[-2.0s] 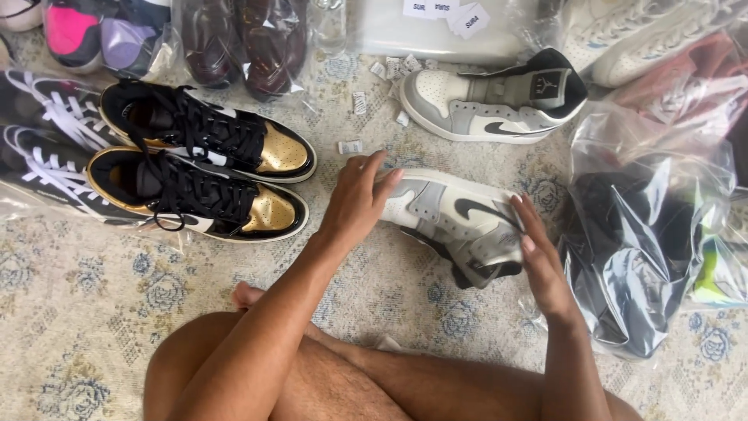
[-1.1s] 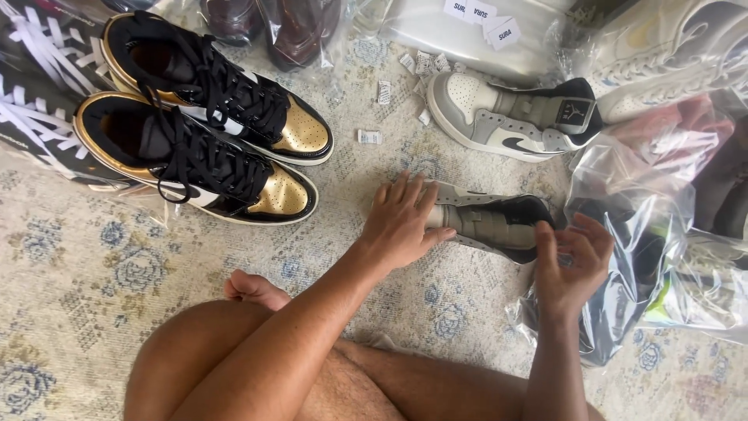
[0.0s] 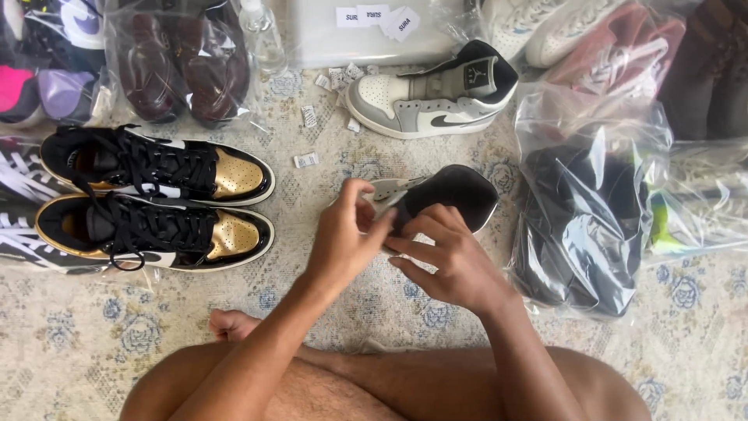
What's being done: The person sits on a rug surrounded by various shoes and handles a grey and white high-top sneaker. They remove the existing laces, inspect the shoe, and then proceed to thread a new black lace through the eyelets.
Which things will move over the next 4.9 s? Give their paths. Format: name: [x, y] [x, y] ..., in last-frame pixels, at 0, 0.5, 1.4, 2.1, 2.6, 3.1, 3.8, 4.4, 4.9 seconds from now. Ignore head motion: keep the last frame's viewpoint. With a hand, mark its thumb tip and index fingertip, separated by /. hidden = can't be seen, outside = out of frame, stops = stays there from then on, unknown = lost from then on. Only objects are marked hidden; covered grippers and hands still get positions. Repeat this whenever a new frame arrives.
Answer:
grey and white high-top sneaker: [423, 205] [401, 206] [405, 208] [405, 204] [410, 202] [411, 200] [405, 200] [401, 198] [410, 195]
black shoelace: hidden hidden hidden hidden [524, 186] [558, 239] [393, 274] stops
left hand: [394, 214]/[377, 192] [353, 216]/[342, 199] [353, 215]/[350, 197] [354, 215]/[350, 190] [355, 208]/[352, 198] [357, 206]/[350, 196] [361, 207]/[355, 205] [397, 239]/[411, 205] [386, 226]/[371, 174]
right hand: [393, 259]/[393, 250] [437, 212]/[419, 195] [411, 218]/[417, 207] [427, 205]/[422, 205] [598, 191]/[584, 176] [660, 277]/[630, 251] [450, 249]/[451, 237] [437, 207]/[449, 210] [460, 213]/[457, 200]

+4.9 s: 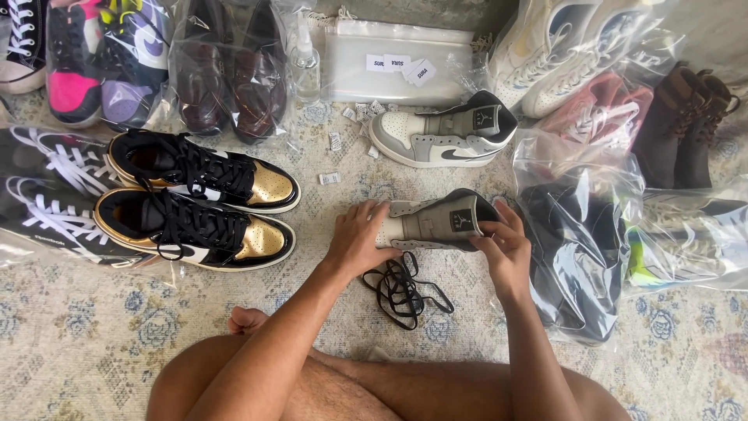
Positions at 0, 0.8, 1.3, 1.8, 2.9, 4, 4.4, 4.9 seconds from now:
grey and white high-top sneaker: [427, 222] [439, 224] [452, 219] [430, 213] stops
left hand: [401, 249]/[390, 202] [418, 266]/[401, 219] [440, 264]/[440, 237] [392, 246]/[382, 193] [401, 269]/[417, 216] [409, 265]/[422, 210] [429, 268]/[414, 207] [380, 249]/[381, 194]
right hand: [473, 239]/[470, 228] [456, 218]/[510, 198] [489, 227]/[503, 200] [470, 223]/[514, 204] [456, 209]/[461, 231] [455, 210]/[458, 231] [453, 210]/[457, 233] [440, 233]/[495, 183]

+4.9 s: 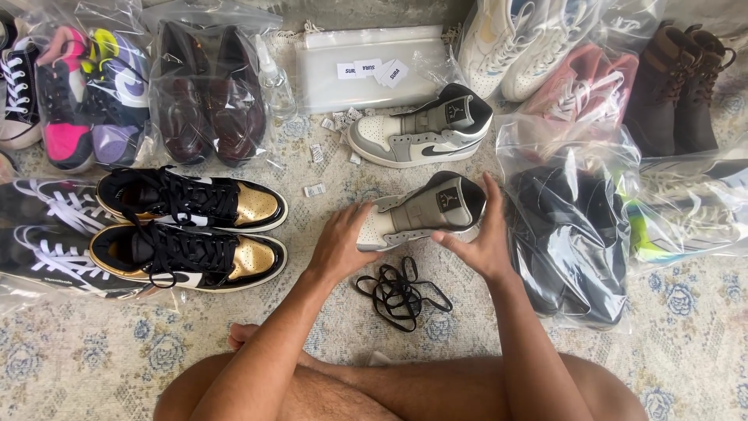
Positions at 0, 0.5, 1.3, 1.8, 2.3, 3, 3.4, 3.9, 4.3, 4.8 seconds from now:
grey and white high-top sneaker: [416, 215] [418, 217] [411, 256] [354, 208] [355, 212] [367, 233] stops
black shoelace: [401, 292] [401, 292] [401, 292] [401, 292] [410, 303] [452, 235] [466, 263] stops
left hand: [378, 253]/[373, 199] [378, 247]/[362, 200] [416, 291]/[396, 216] [385, 227]/[338, 195] [375, 229]/[334, 201] [373, 243]/[336, 225] [360, 239]/[341, 229] [347, 249]/[335, 235] [363, 253]/[339, 232] [352, 264]/[334, 225]
right hand: [427, 233]/[481, 176] [456, 212]/[481, 184] [438, 243]/[461, 178] [385, 286]/[396, 225] [416, 280]/[409, 273] [469, 237]/[465, 237] [379, 252]/[396, 225] [396, 245]/[389, 229] [388, 251]/[392, 232] [389, 258]/[392, 232]

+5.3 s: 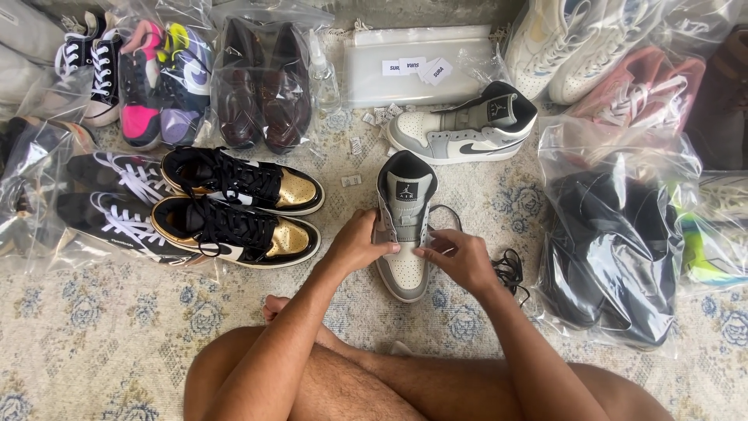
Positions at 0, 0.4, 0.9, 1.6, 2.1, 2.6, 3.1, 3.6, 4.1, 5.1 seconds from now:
black shoelace: [506, 269] [478, 261] [486, 261] [484, 277] [490, 266] [489, 261] [467, 303] [440, 271] [461, 323] [435, 309]
left hand: [397, 248]/[378, 218] [398, 250]/[379, 218] [397, 241]/[382, 236] [435, 224]/[443, 213] [329, 217]/[333, 204] [315, 234]/[315, 226] [407, 248]/[414, 233] [300, 239]/[301, 230] [426, 261]/[432, 238] [419, 282]/[410, 238]
right hand: [421, 251]/[432, 234] [462, 277]/[482, 253] [474, 251]/[471, 247] [468, 248]/[467, 255] [513, 226]/[509, 233] [582, 210]/[560, 230] [447, 269]/[442, 291] [520, 249]/[499, 271] [450, 269]/[441, 292] [456, 258]/[443, 278]

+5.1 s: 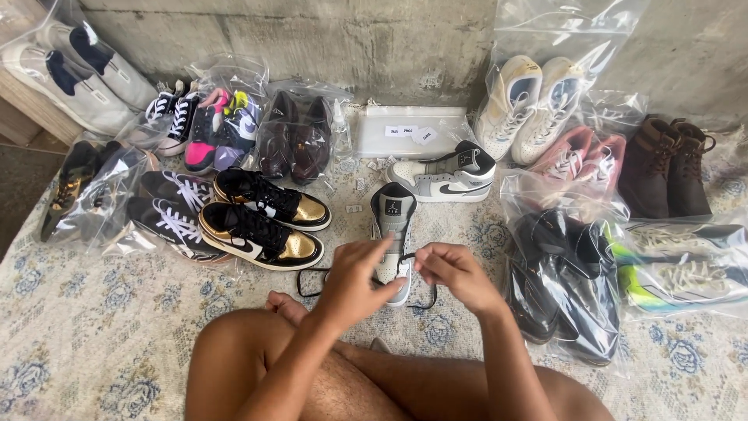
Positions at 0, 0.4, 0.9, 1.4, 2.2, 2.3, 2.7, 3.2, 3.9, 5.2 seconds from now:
black shoelace: [403, 278] [369, 257] [348, 260] [344, 263] [323, 274] [341, 277] [357, 256] [391, 280] [417, 259] [420, 263]
left hand: [396, 270]/[392, 236] [342, 228]/[348, 221] [223, 221]/[232, 215] [235, 227]/[231, 221] [410, 269]/[408, 281] [396, 264]/[396, 275] [319, 215]/[329, 222] [400, 256]/[401, 263] [386, 232]/[390, 243] [368, 233]/[373, 240]
right hand: [425, 251]/[415, 268] [447, 249]/[438, 266] [481, 242]/[476, 261] [492, 235]/[488, 250] [440, 269]/[434, 275] [446, 265]/[439, 270] [470, 269]/[467, 270] [418, 254]/[399, 249] [469, 252]/[464, 257] [483, 250]/[481, 257]

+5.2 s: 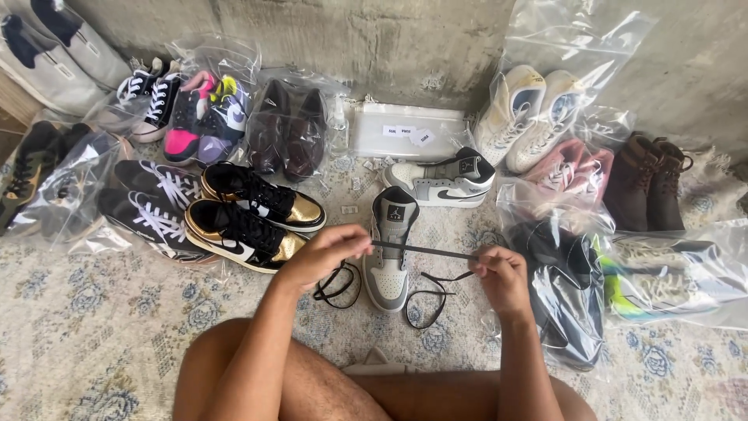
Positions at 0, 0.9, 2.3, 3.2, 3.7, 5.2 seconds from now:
black shoelace: [421, 271] [415, 277] [419, 271] [416, 278] [416, 278] [415, 287]
left hand: [369, 241]/[374, 248] [364, 250]/[370, 261] [303, 220]/[311, 228] [374, 248]/[379, 254] [379, 246]/[384, 246] [387, 258]/[385, 260]
right hand: [482, 258]/[480, 265] [451, 262]/[451, 270] [465, 262]/[469, 272] [401, 259]/[398, 270] [403, 259]/[400, 270] [406, 264]/[402, 270]

